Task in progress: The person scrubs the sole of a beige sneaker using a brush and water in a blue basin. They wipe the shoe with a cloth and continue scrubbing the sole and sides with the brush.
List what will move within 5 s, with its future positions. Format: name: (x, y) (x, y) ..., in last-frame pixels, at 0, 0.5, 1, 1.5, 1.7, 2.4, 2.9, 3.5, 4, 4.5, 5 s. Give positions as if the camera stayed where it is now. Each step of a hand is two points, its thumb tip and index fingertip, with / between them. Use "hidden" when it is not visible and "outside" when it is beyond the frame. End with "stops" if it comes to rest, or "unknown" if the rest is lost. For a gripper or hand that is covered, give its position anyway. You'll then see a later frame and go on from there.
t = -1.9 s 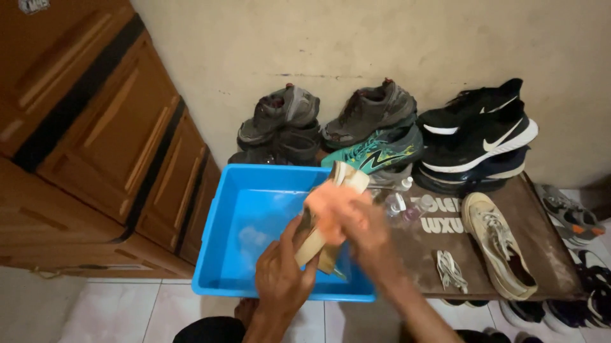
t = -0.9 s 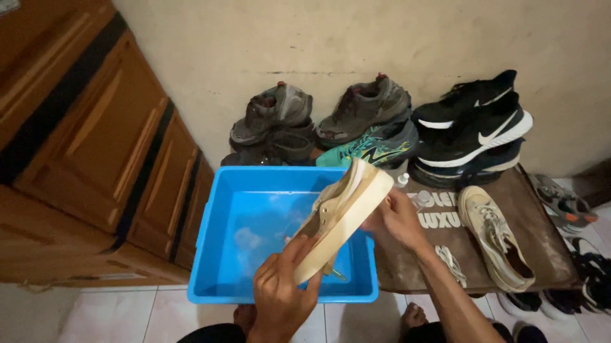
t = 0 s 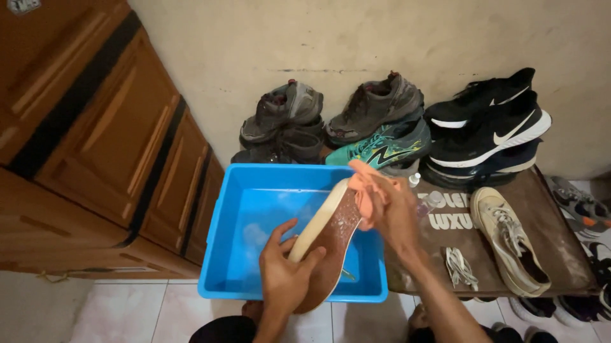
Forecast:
beige sneaker without laces: (327, 243) (319, 240) (322, 246) (316, 241) (323, 244) (326, 237) (319, 226) (340, 218) (331, 225) (310, 228) (324, 226)
orange cloth: (368, 192) (327, 223) (335, 213) (328, 228) (375, 186) (369, 201) (358, 221) (371, 226) (390, 209) (350, 200) (378, 212)
left hand: (324, 249)/(298, 219) (312, 241)/(284, 216) (317, 246)/(287, 219) (309, 242)/(284, 220) (312, 246)/(293, 221) (317, 246)/(304, 225) (307, 235)/(291, 215) (333, 252)/(319, 226) (307, 260)/(309, 231) (303, 255)/(310, 231) (311, 257)/(313, 233)
right hand: (368, 187)/(359, 168) (342, 234)/(314, 221) (343, 231)/(322, 212) (335, 245)/(317, 231) (381, 192)/(374, 178) (366, 202)/(372, 214) (362, 205)/(356, 201) (394, 195)/(376, 204) (402, 181)/(401, 205) (354, 210)/(350, 196) (384, 179)/(367, 184)

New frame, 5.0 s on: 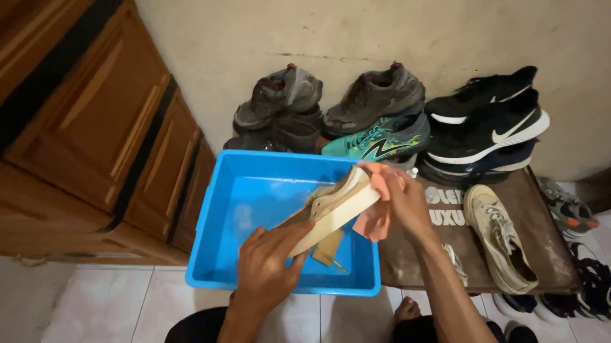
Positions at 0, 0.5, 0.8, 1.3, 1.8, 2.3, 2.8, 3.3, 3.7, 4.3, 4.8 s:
beige sneaker without laces: (323, 214) (304, 215) (301, 210) (301, 215) (304, 215) (308, 217) (323, 214) (310, 217) (306, 219) (307, 227) (312, 228)
orange cloth: (377, 202) (343, 199) (340, 226) (326, 234) (318, 239) (358, 187) (369, 193) (335, 225) (354, 195) (324, 211) (366, 185)
left hand: (308, 245)/(311, 221) (301, 239)/(312, 218) (297, 230)/(298, 209) (308, 235)/(297, 212) (302, 238)/(295, 212) (306, 242)/(303, 215) (317, 239)/(296, 212) (301, 226)/(283, 207) (298, 228)/(283, 209) (299, 232)/(286, 212) (305, 235)/(292, 213)
right hand: (385, 169)/(367, 173) (339, 210)/(342, 201) (333, 210)/(340, 228) (321, 233)/(316, 229) (311, 250)/(302, 238) (359, 185)/(361, 178) (388, 173)/(386, 191) (338, 203)/(339, 234) (360, 193)/(360, 193) (326, 230)/(316, 207) (365, 191)/(366, 177)

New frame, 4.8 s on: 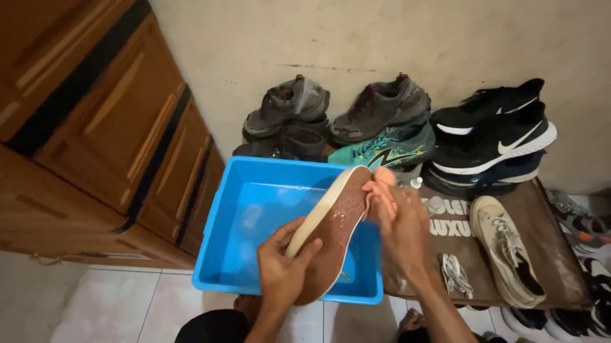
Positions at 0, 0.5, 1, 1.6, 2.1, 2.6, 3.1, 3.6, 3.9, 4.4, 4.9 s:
beige sneaker without laces: (327, 233) (325, 237) (313, 218) (327, 254) (305, 204) (257, 204) (275, 214) (279, 219) (288, 211) (303, 198) (328, 208)
orange cloth: (381, 192) (376, 194) (340, 246) (407, 231) (381, 238) (347, 269) (350, 226) (344, 238) (375, 229) (348, 263) (364, 236)
left hand: (321, 240)/(307, 218) (318, 243)/(308, 219) (297, 228)/(282, 211) (297, 245)/(306, 229) (265, 253)/(265, 217) (308, 224)/(260, 192) (287, 206)/(269, 193) (283, 205)/(294, 207) (289, 204)/(293, 204) (316, 211)/(314, 204) (338, 235)/(328, 219)
right hand: (380, 199)/(381, 185) (377, 188)/(379, 176) (341, 228)/(348, 224) (389, 235)/(384, 192) (380, 208)/(385, 187) (334, 243)/(328, 231) (354, 257)/(376, 214) (351, 253)/(336, 238) (379, 241)/(370, 224) (334, 262)/(338, 255) (357, 229)/(355, 228)

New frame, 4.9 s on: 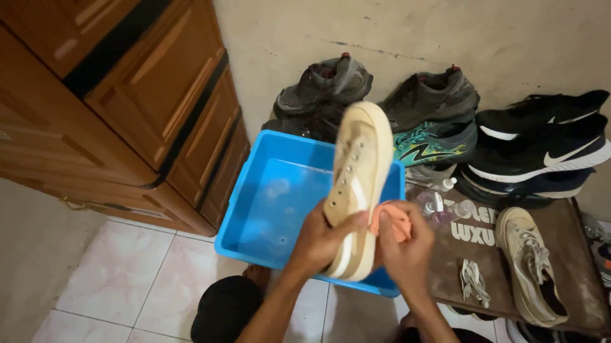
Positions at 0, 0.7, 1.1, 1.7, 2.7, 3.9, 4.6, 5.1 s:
beige sneaker without laces: (358, 189) (304, 174) (331, 181) (354, 190) (319, 179) (382, 232) (368, 219) (354, 214)
orange cloth: (391, 222) (342, 257) (376, 257) (411, 229) (444, 239) (447, 276) stops
left hand: (366, 216)/(354, 201) (302, 171)/(310, 166) (320, 203)/(344, 179) (363, 249)/(344, 194) (345, 214)/(318, 188) (319, 188)/(320, 174) (347, 249)/(344, 195) (343, 233)/(328, 195)
right hand: (385, 213)/(382, 212) (334, 260)/(333, 252) (365, 255)/(374, 251) (432, 215)/(418, 201) (442, 226)/(437, 215) (411, 261)/(441, 194) (397, 248)/(424, 184) (444, 221)/(461, 199)

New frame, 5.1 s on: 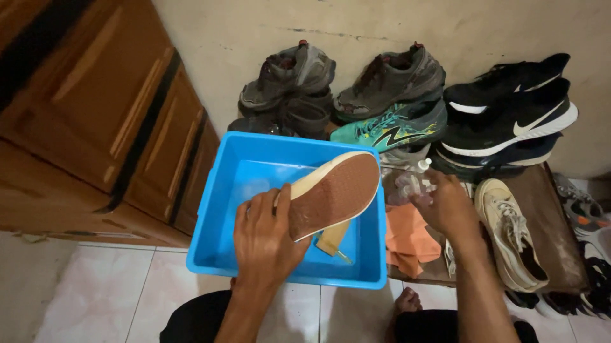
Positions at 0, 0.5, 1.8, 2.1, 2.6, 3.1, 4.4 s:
beige sneaker without laces: (317, 202) (316, 200) (319, 210) (320, 210) (319, 210) (316, 208) (298, 197)
small clear spray bottle: (408, 187) (403, 190) (377, 210) (383, 205) (407, 195) (412, 181) (405, 189)
left hand: (309, 222)/(289, 186) (305, 229)/(284, 186) (314, 242)/(293, 198) (315, 245)/(293, 199) (315, 244)/(291, 200) (307, 239)/(286, 195) (301, 232)/(268, 190)
right hand: (412, 197)/(427, 172) (401, 181)/(408, 185) (375, 192)/(372, 235) (383, 183)/(371, 222) (409, 177)/(391, 200) (411, 166)/(419, 187) (359, 215)/(360, 213)

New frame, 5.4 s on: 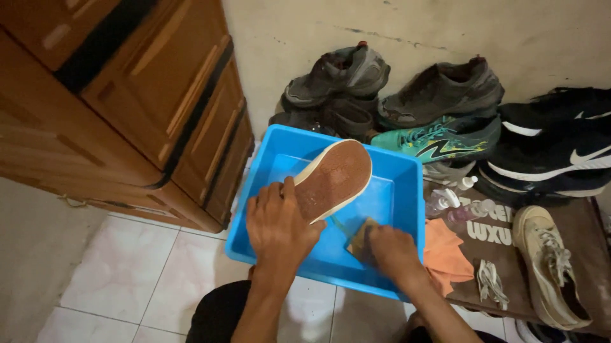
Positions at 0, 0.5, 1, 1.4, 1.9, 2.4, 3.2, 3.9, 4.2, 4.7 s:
beige sneaker without laces: (320, 189) (318, 185) (318, 186) (319, 186) (320, 193) (323, 195) (334, 209) (353, 215) (354, 221) (350, 225)
wooden scrub brush: (362, 240) (363, 239) (358, 239) (356, 241) (367, 243) (366, 240) (397, 209) (409, 194) (415, 187) (388, 202)
left hand: (316, 224)/(290, 183) (312, 217)/(286, 179) (315, 220)/(286, 179) (314, 217)/(286, 181) (319, 224)/(290, 184) (321, 227)/(292, 187) (321, 228)/(313, 190) (335, 239)/(333, 199) (334, 246)/(337, 204) (337, 246)/(338, 205)
right hand: (380, 244)/(374, 229) (368, 238)/(365, 240) (362, 236)/(360, 237) (361, 238)/(359, 238) (383, 242)/(385, 226) (358, 266)/(376, 213) (376, 225)/(415, 184) (387, 204)/(421, 179) (395, 195)/(426, 172) (368, 219)/(402, 179)

